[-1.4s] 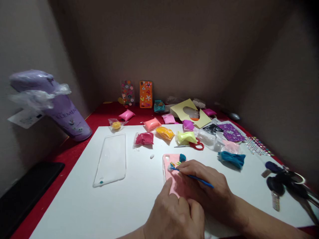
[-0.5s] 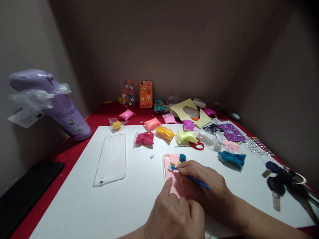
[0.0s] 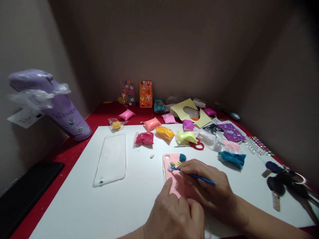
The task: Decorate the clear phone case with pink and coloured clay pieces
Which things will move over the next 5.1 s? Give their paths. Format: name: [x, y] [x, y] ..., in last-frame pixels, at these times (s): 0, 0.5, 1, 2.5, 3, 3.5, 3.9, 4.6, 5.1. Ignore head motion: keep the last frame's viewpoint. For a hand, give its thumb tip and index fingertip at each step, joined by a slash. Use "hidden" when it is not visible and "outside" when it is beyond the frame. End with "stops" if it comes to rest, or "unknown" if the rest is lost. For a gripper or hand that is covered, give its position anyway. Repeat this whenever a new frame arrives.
left hand: [185, 206]/[191, 213] [185, 206]/[192, 216] [189, 204]/[193, 215] [186, 206]/[191, 217] [186, 206]/[190, 214] [185, 208]/[190, 219] [185, 206]/[190, 215] stops

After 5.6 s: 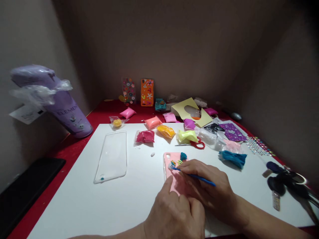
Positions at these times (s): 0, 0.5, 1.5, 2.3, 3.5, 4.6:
blue clay sculpting tool: [193, 176] [200, 172] [199, 164] [201, 170] [166, 149] [164, 150]
left hand: [186, 203]/[191, 214] [184, 204]/[191, 214] [168, 155]/[172, 154] [187, 175]/[189, 177] [170, 147]/[167, 156] [167, 147]/[163, 158]
right hand: [186, 175]/[181, 175] [191, 172]/[187, 170] [191, 165]/[189, 163] [193, 172]/[190, 170] [182, 188]/[190, 197] [182, 188]/[190, 196]

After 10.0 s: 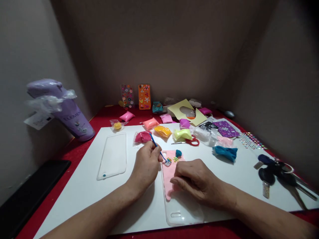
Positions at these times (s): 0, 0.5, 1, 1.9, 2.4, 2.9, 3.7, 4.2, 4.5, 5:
blue clay sculpting tool: [157, 149] [154, 145] [155, 148] [156, 149] [153, 145] [156, 148] [155, 147] [149, 143] [150, 143] [152, 143]
left hand: [160, 146]/[160, 154] [158, 143]/[157, 150] [158, 146]/[156, 155] [159, 147]/[158, 155] [156, 144]/[157, 150] [159, 144]/[158, 153] [158, 144]/[157, 153] [152, 141]/[154, 145] [152, 140]/[153, 147] [156, 139]/[157, 145]
right hand: [174, 179]/[181, 186] [174, 179]/[181, 185] [175, 179]/[181, 185] [175, 179]/[181, 185] [175, 179]/[180, 186] [175, 179]/[181, 185] [176, 180]/[182, 186] [186, 148]/[191, 161] [186, 148]/[190, 159] [187, 146]/[186, 156]

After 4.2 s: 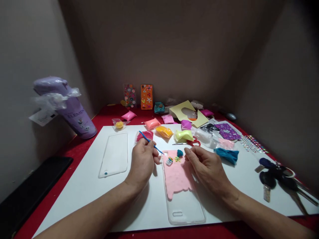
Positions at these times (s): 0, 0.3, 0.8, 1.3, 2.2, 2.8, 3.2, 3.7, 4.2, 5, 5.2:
blue clay sculpting tool: [151, 143] [151, 143] [154, 143] [152, 140] [142, 134] [162, 150] [156, 145] [169, 147] [181, 132] [200, 133] [210, 130]
clear phone case with pink clay: [180, 185] [178, 188] [178, 188] [171, 186] [179, 181] [181, 175] [184, 175] [186, 188] [187, 175] [182, 165] [182, 159]
left hand: [154, 140]/[155, 145] [154, 140]/[155, 146] [158, 139]/[159, 144] [157, 138]/[155, 144] [148, 130]/[145, 143] [166, 140]/[165, 150] [160, 136]/[156, 150] [176, 154]/[171, 163] [170, 142]/[172, 154] [164, 143]/[164, 154] [167, 144]/[166, 153]
right hand: [187, 149]/[192, 162] [187, 148]/[191, 160] [188, 147]/[187, 156] [187, 147]/[184, 153] [185, 157]/[179, 147] [188, 150]/[182, 140] [189, 150]/[186, 140] [187, 162]/[180, 154] [189, 150]/[187, 146] [201, 134]/[201, 131] [208, 131]/[204, 132]

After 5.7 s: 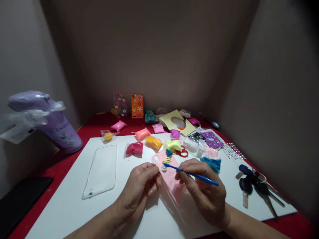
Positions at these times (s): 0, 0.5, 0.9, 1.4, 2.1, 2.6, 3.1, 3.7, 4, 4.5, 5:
blue clay sculpting tool: [190, 173] [186, 175] [185, 176] [185, 177] [188, 178] [185, 177] [188, 176] [188, 176] [188, 176] [192, 172] [190, 172]
right hand: [184, 176]/[183, 173] [182, 178]/[179, 173] [181, 179]/[177, 174] [181, 179]/[176, 175] [184, 180]/[179, 176] [182, 180]/[177, 176] [183, 178]/[180, 175] [184, 178]/[179, 176] [183, 179]/[179, 175] [187, 174]/[184, 170] [186, 175]/[183, 171]

